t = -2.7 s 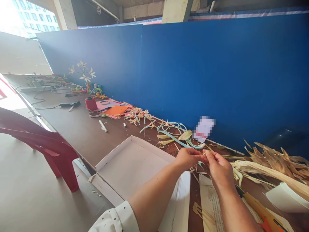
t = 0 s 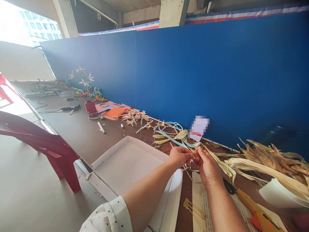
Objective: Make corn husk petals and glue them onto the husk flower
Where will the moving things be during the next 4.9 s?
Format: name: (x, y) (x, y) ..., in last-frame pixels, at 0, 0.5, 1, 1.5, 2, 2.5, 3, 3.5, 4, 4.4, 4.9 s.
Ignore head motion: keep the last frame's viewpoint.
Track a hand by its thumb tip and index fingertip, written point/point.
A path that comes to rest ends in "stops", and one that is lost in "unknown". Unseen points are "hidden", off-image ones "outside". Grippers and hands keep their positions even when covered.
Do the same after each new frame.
small corn husk flower: (195, 153) (194, 153) (195, 153) (195, 152) (193, 152) (193, 152) (188, 150) stops
left hand: (194, 153)/(193, 156) (196, 155)/(193, 153) (196, 156)/(193, 156) (195, 155)/(193, 156) (195, 153)/(193, 155) (194, 154)/(193, 156) (189, 149)/(188, 150) (187, 142)/(188, 149) (193, 147)/(191, 149) stops
right hand: (198, 147)/(196, 148) (196, 149)/(196, 149) (196, 149)/(197, 150) (197, 147)/(196, 148) (195, 147)/(195, 148) (195, 149)/(194, 150) (186, 152)/(185, 152) (187, 150)/(192, 149) (189, 150)/(193, 149) (186, 151)/(190, 148) (188, 150)/(189, 148)

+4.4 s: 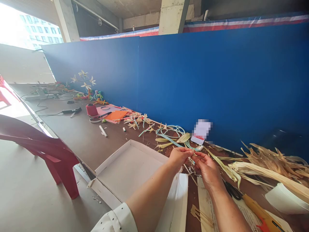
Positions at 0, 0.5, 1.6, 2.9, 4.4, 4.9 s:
right hand: (191, 156)/(195, 153) (192, 154)/(193, 152) (192, 155)/(192, 156) (194, 154)/(194, 154) (197, 153)/(196, 151) (199, 152)/(200, 152)

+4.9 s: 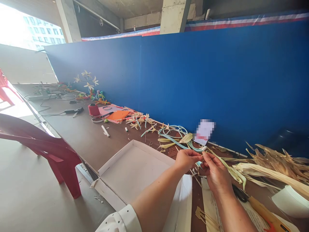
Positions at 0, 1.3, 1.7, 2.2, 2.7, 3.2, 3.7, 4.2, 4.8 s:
small corn husk flower: (202, 155) (204, 158) (205, 160) (207, 160) (207, 160) (209, 161) (211, 162) (212, 164) (213, 164)
yellow hot glue gun: (268, 218) (268, 218) (268, 218) (283, 218) (302, 219) (282, 210) (270, 204) (257, 198) (255, 196)
left hand: (204, 156)/(202, 157) (200, 157)/(200, 158) (203, 160)/(201, 162) (203, 161)/(201, 162) (205, 159)/(203, 161) (208, 161)/(206, 163) (209, 164)/(208, 166) stops
right hand: (203, 153)/(204, 152) (254, 184)/(253, 185) outside unknown

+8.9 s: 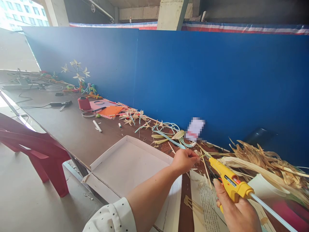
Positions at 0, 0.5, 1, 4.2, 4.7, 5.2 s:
yellow hot glue gun: (231, 180) (229, 181) (228, 180) (240, 201) stops

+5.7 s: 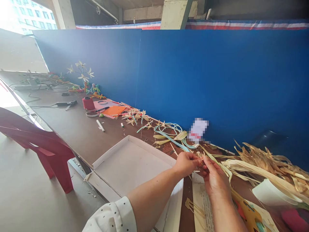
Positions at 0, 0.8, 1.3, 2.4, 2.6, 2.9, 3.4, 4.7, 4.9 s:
small corn husk flower: (202, 159) (202, 160) (202, 159) (204, 161) (204, 162) (203, 160) (203, 160) (198, 156) (195, 157)
left hand: (204, 161)/(201, 163) (202, 160)/(201, 161) (207, 159)/(203, 162) (204, 163)/(201, 163) (204, 163)/(202, 163) (204, 161)/(202, 162) (203, 160)/(200, 160) (193, 158)/(193, 158) (187, 160)/(188, 159)
right hand: (203, 156)/(203, 156) (206, 157)/(205, 157) (208, 157)/(204, 157) (207, 159)/(206, 157) (207, 158)/(206, 159) (207, 158)/(205, 153) (216, 157)/(209, 152) (199, 160)/(201, 156) (197, 160)/(198, 157)

